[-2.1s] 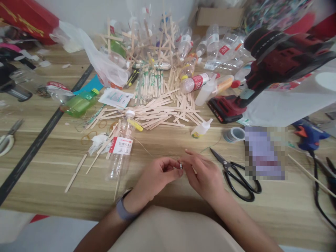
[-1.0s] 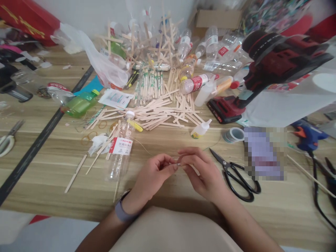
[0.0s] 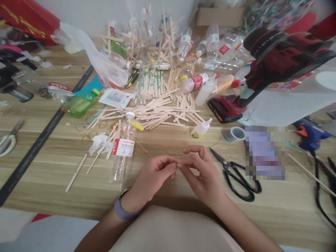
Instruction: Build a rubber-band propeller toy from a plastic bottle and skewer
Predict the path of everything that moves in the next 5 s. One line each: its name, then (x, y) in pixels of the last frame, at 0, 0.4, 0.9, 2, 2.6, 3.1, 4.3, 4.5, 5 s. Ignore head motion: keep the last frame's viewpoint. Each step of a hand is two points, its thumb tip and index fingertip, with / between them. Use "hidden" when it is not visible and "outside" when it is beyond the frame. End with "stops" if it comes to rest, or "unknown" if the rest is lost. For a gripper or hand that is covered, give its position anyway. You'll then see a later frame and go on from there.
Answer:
left hand: (181, 163)/(180, 168) (177, 162)/(177, 167) (175, 161)/(174, 166) (176, 163)/(174, 168) (175, 161)/(174, 167) (175, 162)/(174, 168) (172, 159)/(172, 163) (174, 161)/(174, 166) (173, 162)/(175, 165)
right hand: (182, 163)/(179, 167) (181, 161)/(179, 160) (181, 163)/(179, 166) (181, 161)/(179, 163) (182, 163)/(180, 168) (181, 163)/(178, 165) (177, 163)/(177, 161) (181, 161)/(181, 166) (187, 158)/(187, 166)

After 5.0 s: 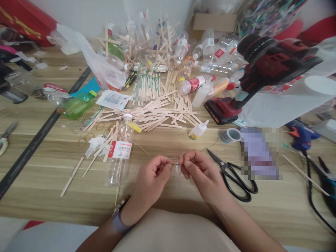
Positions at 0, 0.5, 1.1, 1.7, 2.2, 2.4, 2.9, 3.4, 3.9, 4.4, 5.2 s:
small white plastic ring: (177, 168) (175, 170) (172, 161) (170, 160) (176, 167) (178, 169) (177, 169) (176, 172) (176, 173) (178, 174) (179, 176)
left hand: (171, 164)/(172, 166) (171, 164)/(173, 166) (173, 167)/(175, 170) (171, 168)/(173, 171) (175, 169)/(175, 176) (177, 169)/(177, 176) (165, 173)/(171, 172) (175, 167)/(178, 168) (176, 169)/(173, 174) (179, 168)/(178, 171) (179, 168)/(180, 169)
right hand: (185, 160)/(185, 167) (182, 162)/(184, 171) (180, 167)/(180, 175) (177, 168)/(175, 172) (181, 167)/(175, 168) (184, 166)/(177, 165) (185, 165)/(178, 166) (181, 167)/(176, 169) (180, 167)/(173, 169) (181, 164)/(179, 168) (180, 162)/(181, 169)

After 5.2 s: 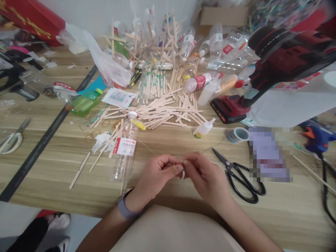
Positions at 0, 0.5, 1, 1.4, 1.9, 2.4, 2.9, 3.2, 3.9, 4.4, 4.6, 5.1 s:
small white plastic ring: (183, 174) (179, 172) (176, 171) (177, 165) (178, 166) (181, 164) (184, 169) (179, 164) (180, 152) (179, 151) (178, 152) (177, 156)
left hand: (184, 166)/(185, 167) (178, 167)/(175, 171) (175, 166)/(172, 170) (176, 164)/(173, 168) (176, 166)/(175, 170) (177, 165)/(174, 169) (180, 162)/(176, 169) (178, 161)/(174, 168) (176, 158)/(173, 166) (174, 159)/(171, 164) (175, 159)/(173, 163) (176, 163)/(181, 165)
right hand: (185, 160)/(185, 167) (181, 163)/(178, 167) (180, 164)/(179, 168) (180, 164)/(180, 162) (181, 165)/(178, 167) (189, 155)/(188, 159) (194, 159)/(192, 165) (190, 165)/(189, 173) (187, 166)/(185, 171) (185, 166)/(183, 170) (182, 167)/(180, 169) (181, 165)/(179, 170)

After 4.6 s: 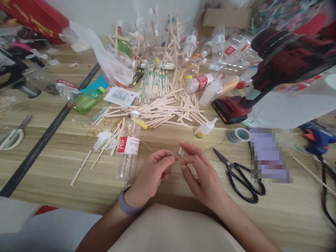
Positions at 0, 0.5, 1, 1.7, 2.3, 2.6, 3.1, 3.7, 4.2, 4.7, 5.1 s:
small white plastic ring: (180, 150) (179, 154) (179, 156) hidden hidden hidden hidden hidden (182, 162) (181, 159) (184, 169)
left hand: (177, 157)/(175, 161) (178, 162)/(182, 164) (177, 163)/(180, 166) (177, 162)/(178, 168) (180, 166)/(179, 170) (176, 166)/(178, 173) (179, 162)/(176, 167) (180, 159)/(175, 165) (178, 162)/(176, 166) (177, 158)/(175, 164) (179, 159)/(177, 163)
right hand: (184, 165)/(182, 168) (183, 164)/(181, 168) (184, 160)/(184, 162) (185, 161)/(182, 164) (187, 166)/(183, 170) (186, 164)/(186, 169) (185, 162)/(182, 164) (185, 163)/(181, 163) (189, 160)/(188, 165) (188, 160)/(186, 164) (191, 161)/(189, 169)

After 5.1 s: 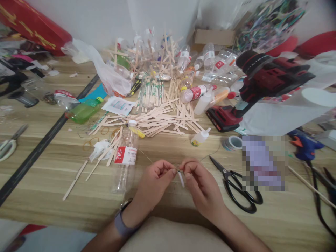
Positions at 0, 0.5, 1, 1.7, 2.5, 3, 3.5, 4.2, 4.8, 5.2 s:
small white plastic ring: (181, 179) (177, 180) (182, 177) (178, 176) (181, 172) (177, 172) (179, 167) stops

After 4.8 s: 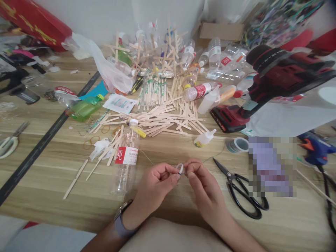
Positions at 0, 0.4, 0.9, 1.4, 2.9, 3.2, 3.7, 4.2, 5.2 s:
small white plastic ring: (180, 168) (179, 169) (176, 167) (174, 166) (172, 165) (173, 165) (174, 166) stops
left hand: (179, 175)/(179, 177) (177, 175)/(178, 175) (176, 175)/(178, 176) (173, 176)/(176, 176) (171, 175)/(175, 176) (172, 176)/(176, 176) (172, 177)/(177, 175) (172, 176)/(176, 175) (175, 175)/(176, 175)
right hand: (190, 169)/(188, 179) (188, 174)/(186, 182) (186, 175)/(183, 184) (183, 176)/(181, 186) (183, 174)/(175, 173) (181, 175)/(175, 176) (182, 176)/(175, 179) (182, 175)/(175, 177) (182, 174)/(176, 175)

